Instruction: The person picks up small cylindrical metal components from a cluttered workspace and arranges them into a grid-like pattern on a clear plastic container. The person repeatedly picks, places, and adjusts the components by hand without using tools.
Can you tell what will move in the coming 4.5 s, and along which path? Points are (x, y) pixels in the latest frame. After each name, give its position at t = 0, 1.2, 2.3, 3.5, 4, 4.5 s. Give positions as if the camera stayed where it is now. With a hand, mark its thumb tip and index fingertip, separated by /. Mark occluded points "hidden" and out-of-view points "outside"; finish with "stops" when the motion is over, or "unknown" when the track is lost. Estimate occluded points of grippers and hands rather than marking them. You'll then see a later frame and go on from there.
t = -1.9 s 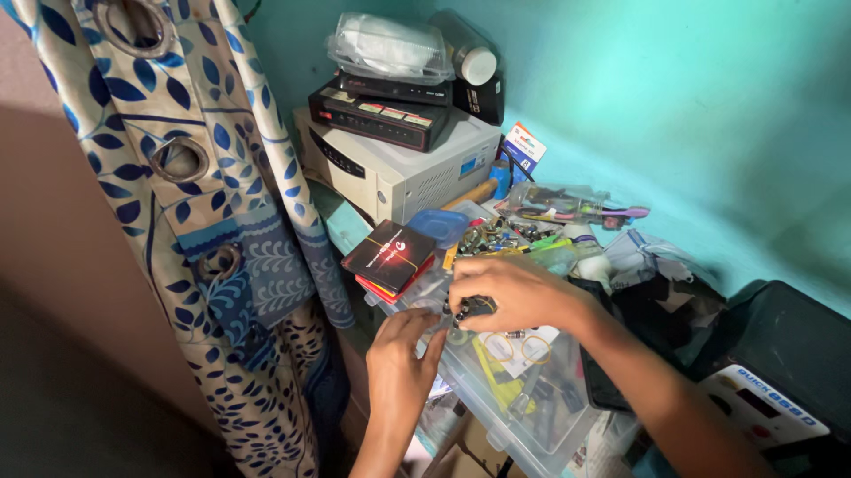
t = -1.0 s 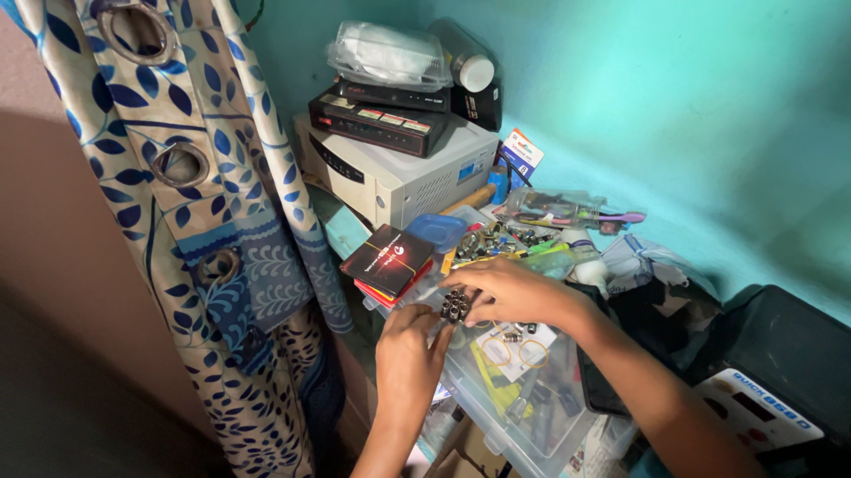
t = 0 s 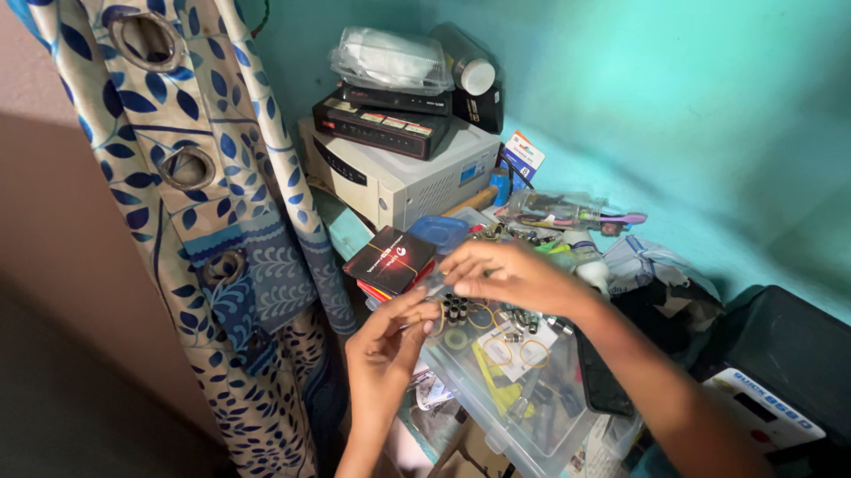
yellow rubber band: (437, 313) (463, 304) (461, 317) (466, 313) (461, 315) (455, 315)
left hand: (427, 324)/(422, 290) (441, 360)/(449, 334) (432, 334)/(457, 303) (459, 328)/(448, 295) (463, 328)/(432, 294) (458, 327)/(421, 292)
right hand: (458, 288)/(444, 271) (519, 258)/(512, 290) (464, 314)/(453, 304) (485, 324)/(461, 292) (480, 323)/(451, 285) (475, 323)/(448, 288)

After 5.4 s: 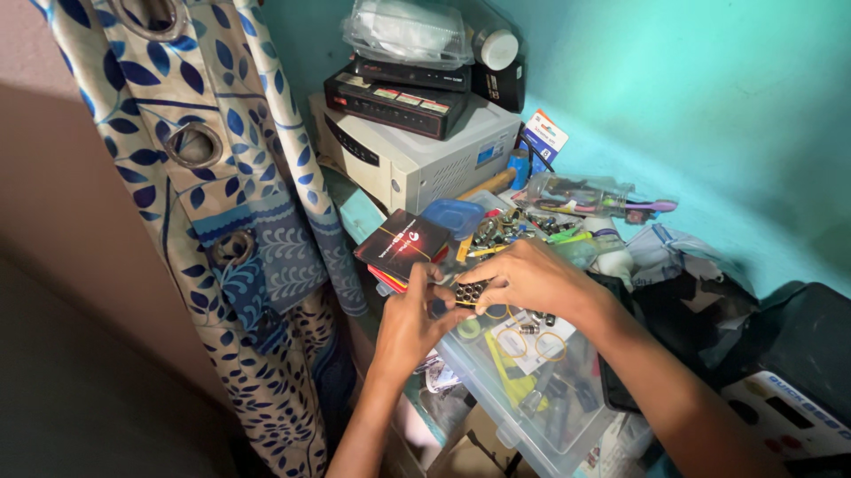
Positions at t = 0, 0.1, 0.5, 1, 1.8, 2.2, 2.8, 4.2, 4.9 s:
bundle of cylindrical metal connectors: (469, 292) (470, 293) (443, 287) (455, 289) (452, 287) (455, 291) (449, 295) (455, 289) (445, 288)
yellow rubber band: (465, 305) (466, 307) (447, 299) hidden hidden hidden hidden hidden hidden
left hand: (470, 315)/(437, 274) (470, 316)/(436, 273) (449, 305)/(417, 281) (453, 313)/(442, 284) (440, 309)/(431, 261) (437, 310)/(443, 287) (435, 309)/(432, 300) (446, 311)/(435, 289) (440, 312)/(432, 286)
right hand: (482, 307)/(460, 281) (482, 307)/(461, 284) (488, 303)/(486, 290) (472, 296)/(452, 268) (460, 298)/(453, 277) (464, 303)/(447, 274) (461, 303)/(435, 279) (463, 306)/(450, 277) (459, 282)/(445, 272)

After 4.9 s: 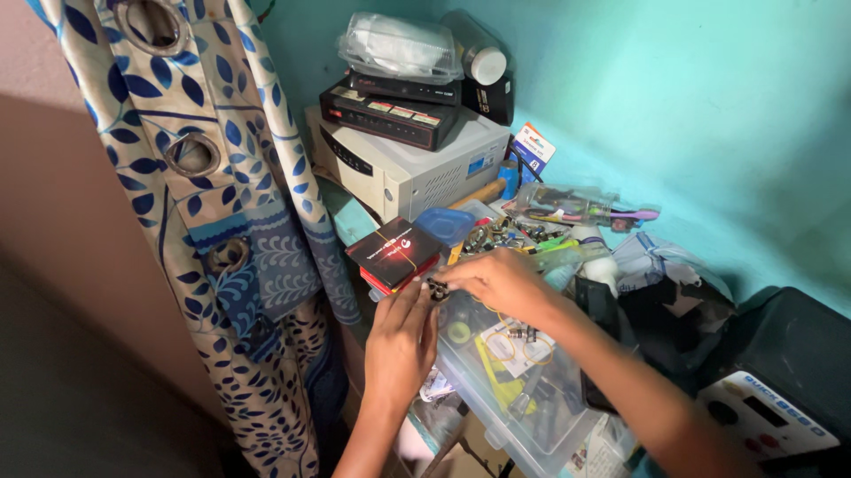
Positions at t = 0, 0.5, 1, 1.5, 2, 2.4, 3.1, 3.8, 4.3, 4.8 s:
small cylindrical metal connector: hidden hidden hidden hidden hidden hidden (495, 279) (474, 295) (460, 309) (458, 312)
left hand: (433, 312)/(425, 287) (466, 338)/(446, 299) (480, 341)/(477, 329) (487, 340)/(483, 314) (483, 332)/(479, 288) (487, 333)/(486, 297) (475, 344)/(474, 329) (443, 328)/(442, 316) (447, 333)/(446, 323) (450, 329)/(445, 308)
right hand: (451, 284)/(438, 274) (512, 249)/(498, 238) (530, 273)/(515, 261) (555, 283)/(540, 287) (524, 270)/(502, 251) (525, 272)/(506, 263) (510, 291)/(507, 279) (479, 309)/(470, 299) (469, 321)/(458, 307) (487, 253)/(481, 245)

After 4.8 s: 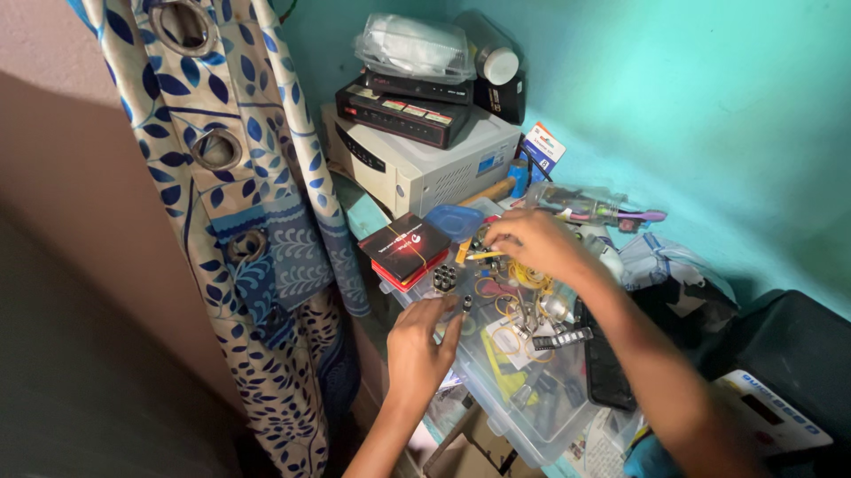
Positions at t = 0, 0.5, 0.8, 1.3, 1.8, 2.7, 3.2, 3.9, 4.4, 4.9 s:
small cylindrical metal connector: hidden hidden (487, 247) (481, 284) (469, 298) stops
small cylindrical metal connector: hidden hidden hidden hidden hidden hidden (497, 241) (481, 280) (475, 294) (474, 295)
right hand: (496, 248)/(490, 240) (490, 268)/(486, 258) (493, 251)/(491, 243) (488, 295)/(473, 281) (474, 309)/(451, 279) (501, 251)/(491, 240) (503, 243)/(497, 236) (486, 290)/(478, 282) (484, 295)/(473, 291) (485, 308)/(471, 293)

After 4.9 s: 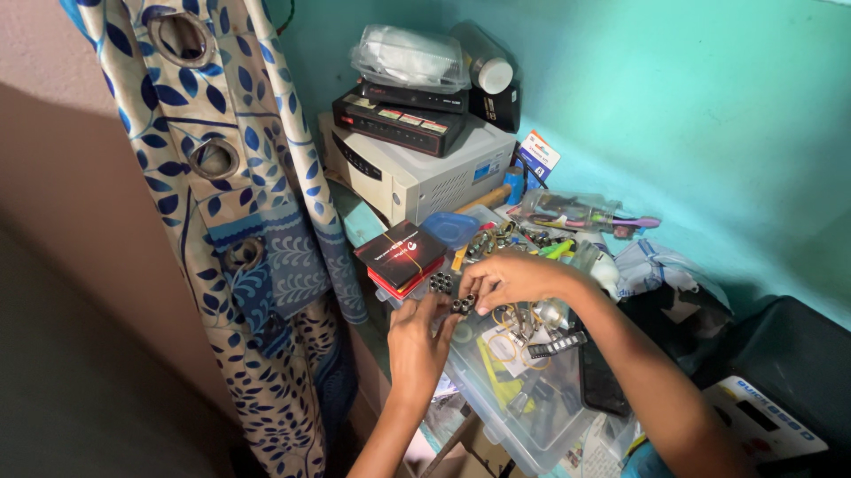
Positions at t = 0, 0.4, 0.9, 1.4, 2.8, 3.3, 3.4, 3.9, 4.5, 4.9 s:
small cylindrical metal connector: hidden hidden hidden (535, 257) (497, 276) (466, 305) (460, 309) (455, 316) (462, 314) (462, 314)
left hand: (458, 319)/(446, 302) (462, 321)/(444, 299) (460, 323)/(446, 304) (459, 322)/(445, 302) (458, 324)/(445, 303) (468, 325)/(445, 302) (462, 321)/(441, 302) (460, 329)/(446, 321) (465, 328)/(445, 315) (486, 347)/(479, 338)
right hand: (481, 313)/(467, 298) (495, 292)/(482, 280) (531, 240)/(525, 232) (543, 264)/(531, 257) (505, 287)/(490, 276) (470, 321)/(462, 306) (462, 322)/(457, 307) (490, 296)/(477, 279) (482, 307)/(466, 288) (554, 282)/(538, 282)

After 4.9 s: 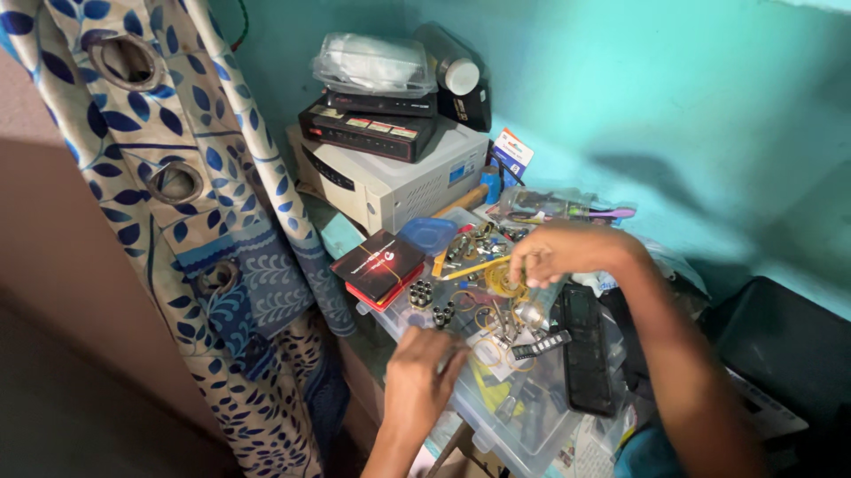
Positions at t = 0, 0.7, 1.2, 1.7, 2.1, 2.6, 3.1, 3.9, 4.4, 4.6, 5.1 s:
small cylindrical metal connector: hidden hidden hidden hidden hidden hidden (462, 319) (454, 347) (471, 297) (462, 318) (451, 325)
left hand: (467, 354)/(458, 346) (473, 350)/(469, 345) (470, 352)/(462, 347) (481, 361)/(477, 356) (476, 359)/(472, 353) (423, 337)/(418, 329) (436, 336)/(421, 320) (434, 340)/(425, 330) stops
right hand: (530, 280)/(514, 282) (553, 266)/(535, 271) (560, 339)/(565, 319) (567, 341)/(564, 311) (560, 338)/(553, 316) (528, 271)/(525, 256) (460, 330)/(460, 299) (476, 354)/(463, 337) (477, 309)/(471, 291) (466, 333)/(462, 317) (457, 340)/(458, 314)

